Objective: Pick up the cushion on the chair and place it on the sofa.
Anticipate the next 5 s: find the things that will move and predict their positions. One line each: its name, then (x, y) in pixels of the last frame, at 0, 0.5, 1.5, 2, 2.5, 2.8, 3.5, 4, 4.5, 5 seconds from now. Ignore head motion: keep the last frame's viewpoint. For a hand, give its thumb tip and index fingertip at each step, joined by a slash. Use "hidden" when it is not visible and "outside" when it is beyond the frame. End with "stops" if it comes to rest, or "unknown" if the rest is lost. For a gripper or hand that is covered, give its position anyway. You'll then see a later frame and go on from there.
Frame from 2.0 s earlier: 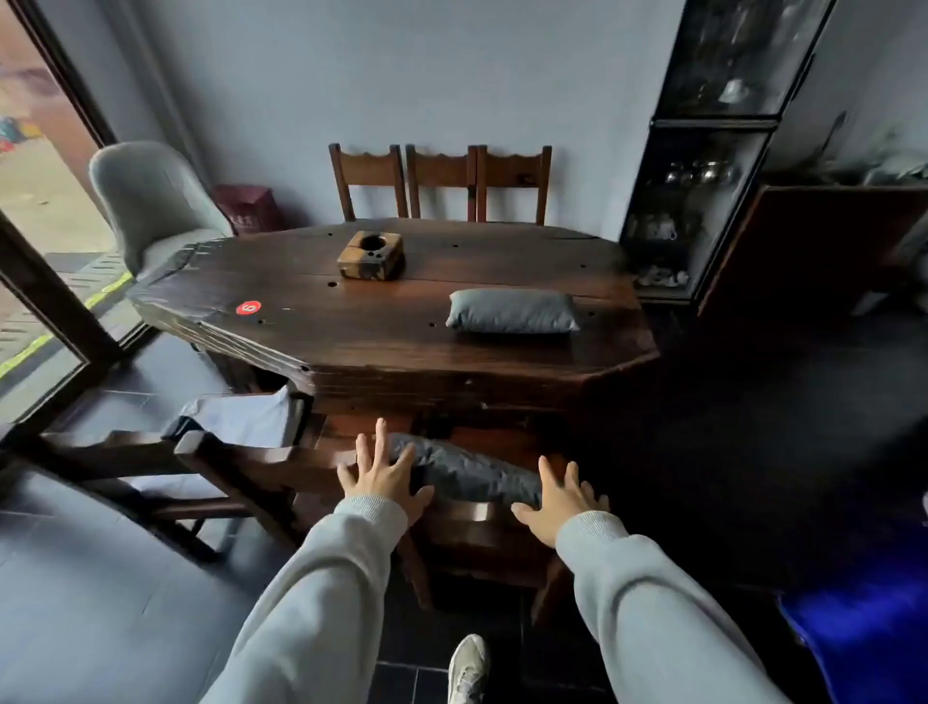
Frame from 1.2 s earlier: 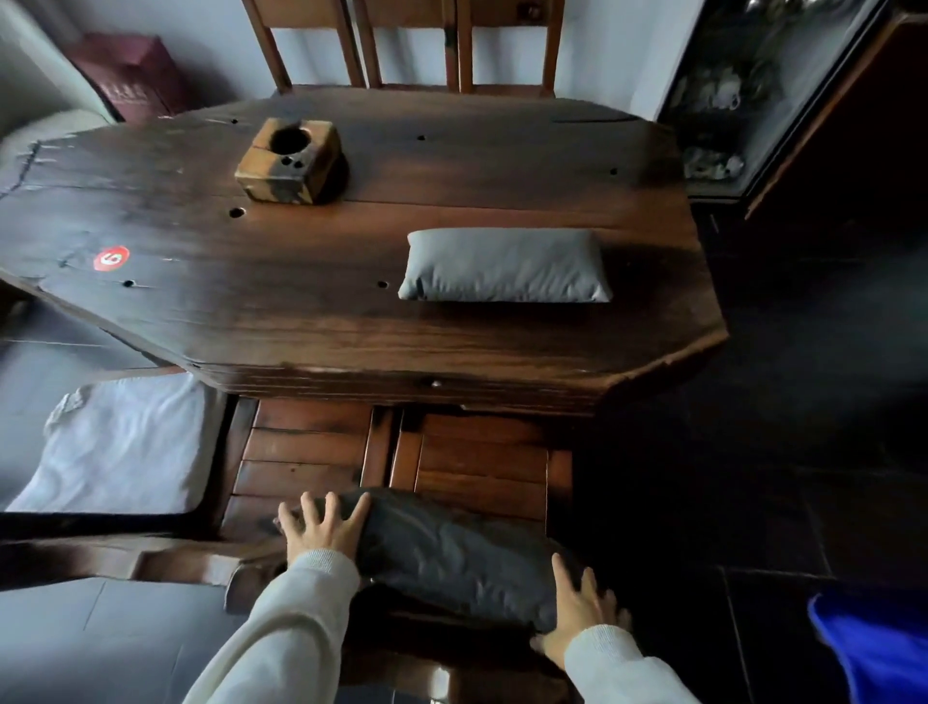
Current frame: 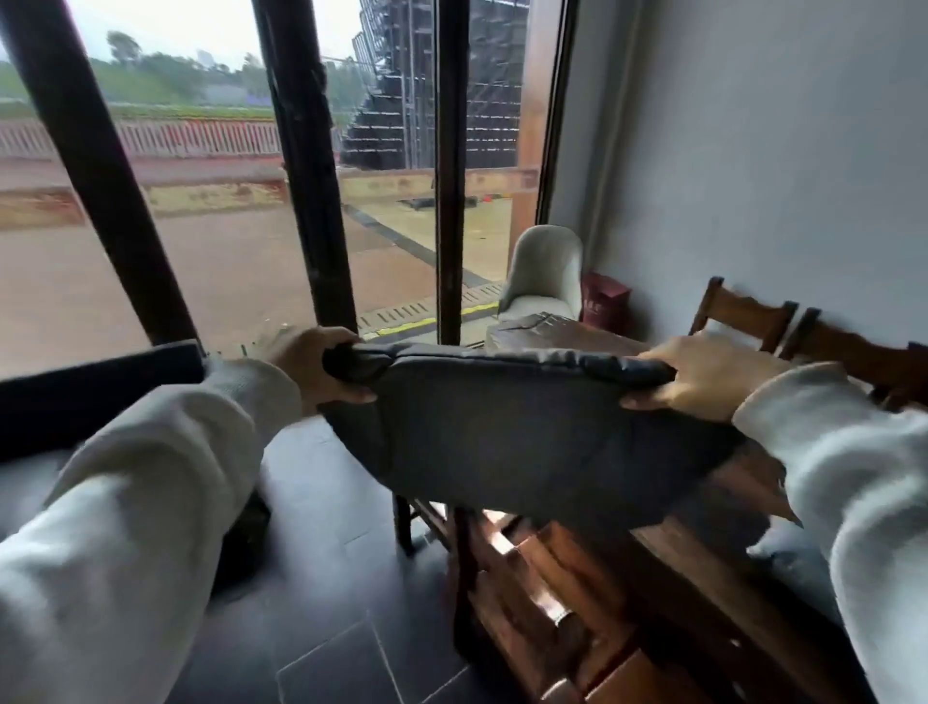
large dark gray cushion: (522, 435) (96, 352) outside outside (8, 345) (77, 365) (135, 389) (136, 391) (128, 384) (137, 391)
left hand: (377, 400)/(366, 347) outside outside outside outside outside (63, 384)/(51, 380) (63, 383)/(45, 389) (64, 372)/(57, 352) (49, 325)/(41, 315)
right hand: (618, 408)/(619, 395) (134, 243)/(185, 247) outside/(36, 298) outside (49, 305)/(79, 301) (111, 331)/(138, 327) (166, 363)/(176, 355) (160, 358)/(177, 355) (144, 358)/(152, 337) (108, 324)/(124, 305)

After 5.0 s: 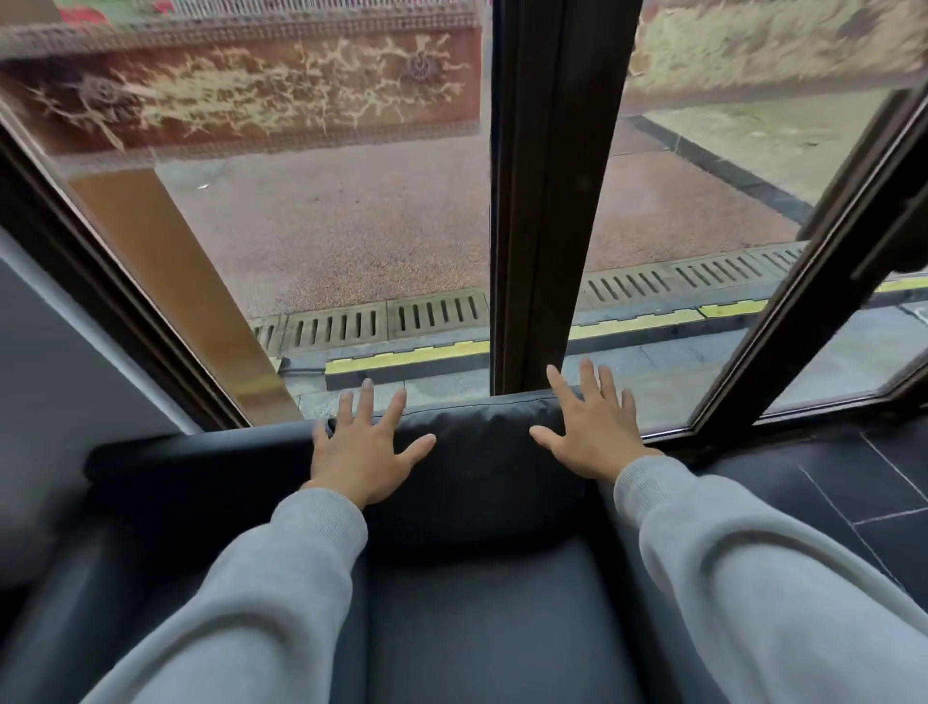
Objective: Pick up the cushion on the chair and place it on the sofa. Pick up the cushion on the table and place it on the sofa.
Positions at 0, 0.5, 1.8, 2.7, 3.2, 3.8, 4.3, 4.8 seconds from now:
left hand: (429, 432)/(401, 381) outside/(624, 528) unknown
right hand: (530, 420)/(553, 361) outside unknown

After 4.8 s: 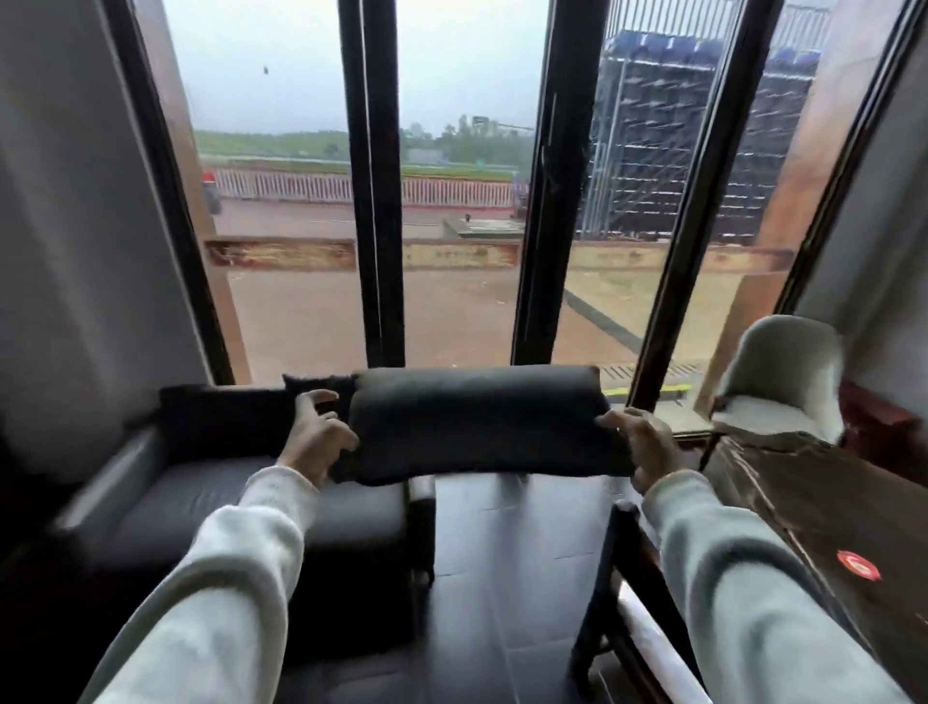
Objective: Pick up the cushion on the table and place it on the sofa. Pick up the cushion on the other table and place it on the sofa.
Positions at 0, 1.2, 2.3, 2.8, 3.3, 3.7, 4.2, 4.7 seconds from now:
small narrow gray cushion: (478, 424) (336, 342) (383, 453) (388, 454) (360, 411) hidden hidden hidden
left hand: (347, 445)/(334, 403) (308, 324)/(305, 321) (391, 433)/(395, 434) (397, 434)/(400, 434) (372, 439)/(392, 427) (274, 452)/(346, 443) unknown
right hand: (602, 425)/(606, 422) (377, 352)/(380, 350) (386, 489)/(394, 493) (391, 486)/(399, 493) (361, 469)/(388, 489) (277, 464)/(302, 507) unknown

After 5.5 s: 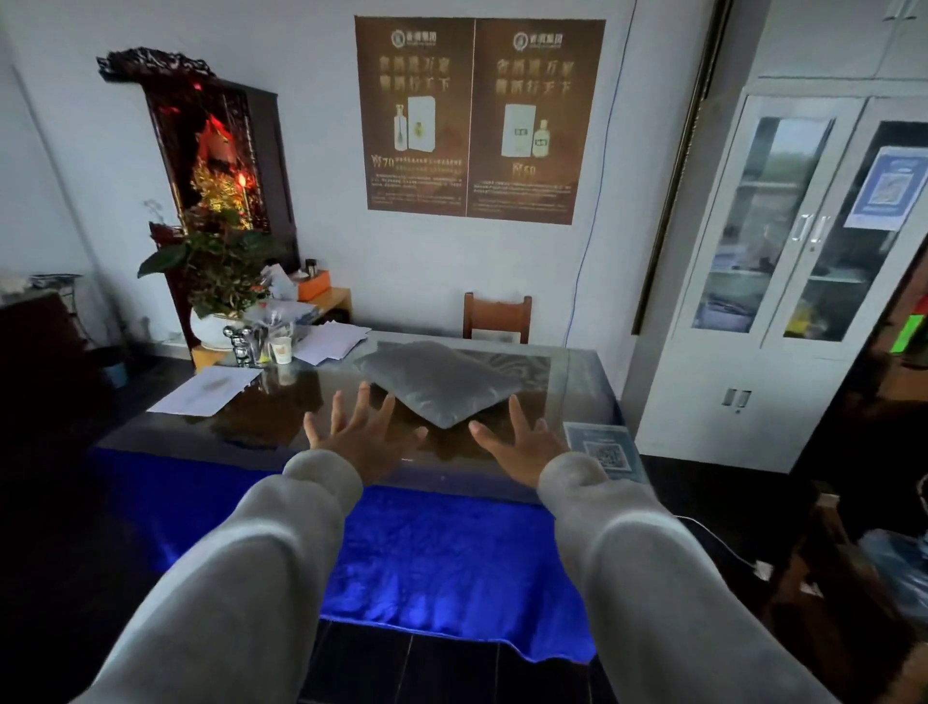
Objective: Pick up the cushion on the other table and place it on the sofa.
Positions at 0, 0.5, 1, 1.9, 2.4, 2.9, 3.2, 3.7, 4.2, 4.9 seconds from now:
large gray zippered cushion: (438, 380) (438, 380) (438, 380) (486, 390) (645, 545) hidden hidden hidden hidden hidden
left hand: (422, 427)/(393, 389) (387, 345)/(368, 334) (395, 341)/(392, 339) (461, 335)/(446, 343) (608, 429)/(600, 423) unknown
right hand: (467, 422)/(508, 391) (445, 366)/(477, 358) (462, 377)/(488, 381) (522, 380)/(561, 404) (744, 589)/(811, 679) unknown

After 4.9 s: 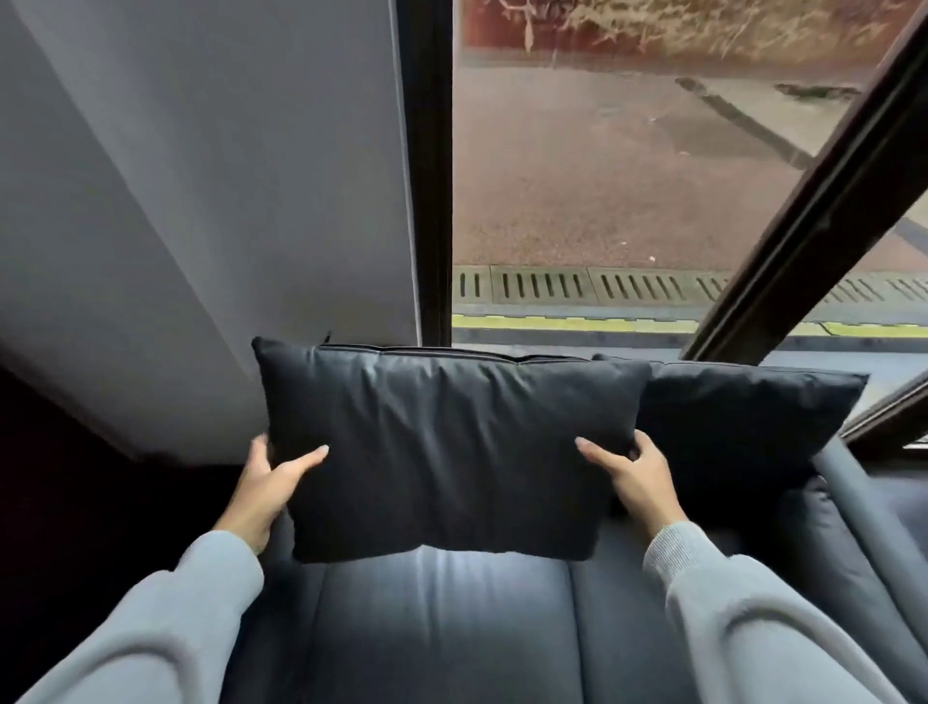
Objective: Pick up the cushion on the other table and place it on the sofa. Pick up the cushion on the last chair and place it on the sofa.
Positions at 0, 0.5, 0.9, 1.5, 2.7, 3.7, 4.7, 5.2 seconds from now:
large gray zippered cushion: (450, 453) (451, 448) (456, 429) (465, 427) hidden hidden hidden hidden
left hand: (327, 444)/(295, 424) (349, 428)/(337, 425) (355, 411)/(338, 411) (364, 418)/(331, 416) unknown
right hand: (575, 444)/(597, 431) (544, 437)/(549, 423) (541, 418)/(553, 412) (517, 422)/(546, 447) unknown

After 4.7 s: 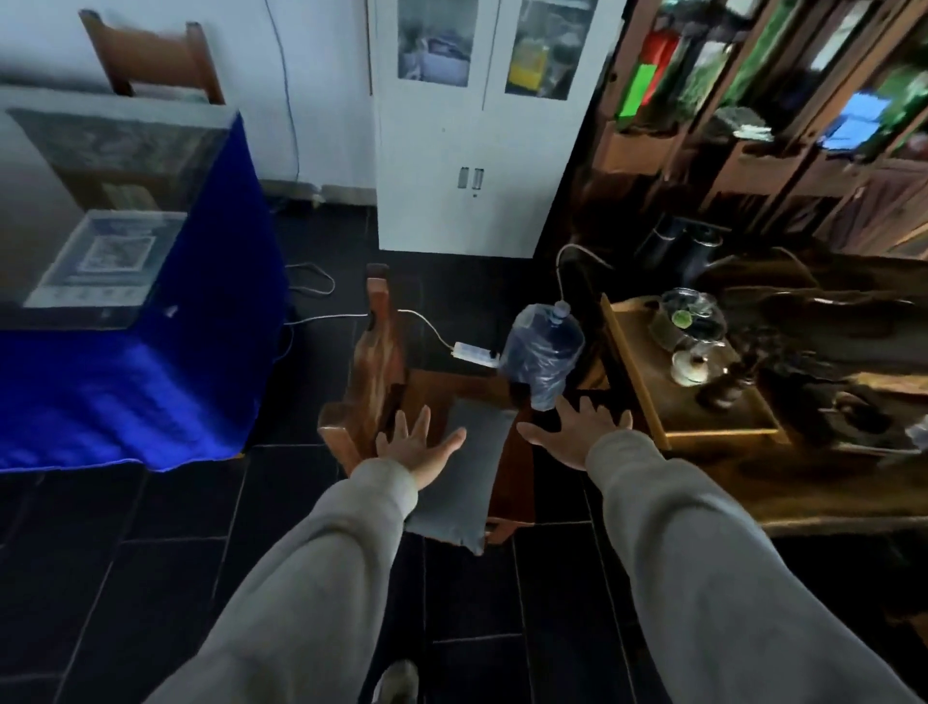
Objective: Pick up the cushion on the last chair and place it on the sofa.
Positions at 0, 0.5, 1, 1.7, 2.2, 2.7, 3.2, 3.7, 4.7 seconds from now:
small narrow gray cushion: (464, 476) (464, 476) (464, 470) (304, 667) hidden hidden hidden hidden hidden
left hand: (462, 428)/(423, 406) (446, 459)/(416, 467) (440, 495)/(421, 527) outside unknown
right hand: (519, 423)/(555, 390) (491, 402)/(501, 382) (461, 417)/(478, 397) (310, 576)/(339, 541) outside unknown

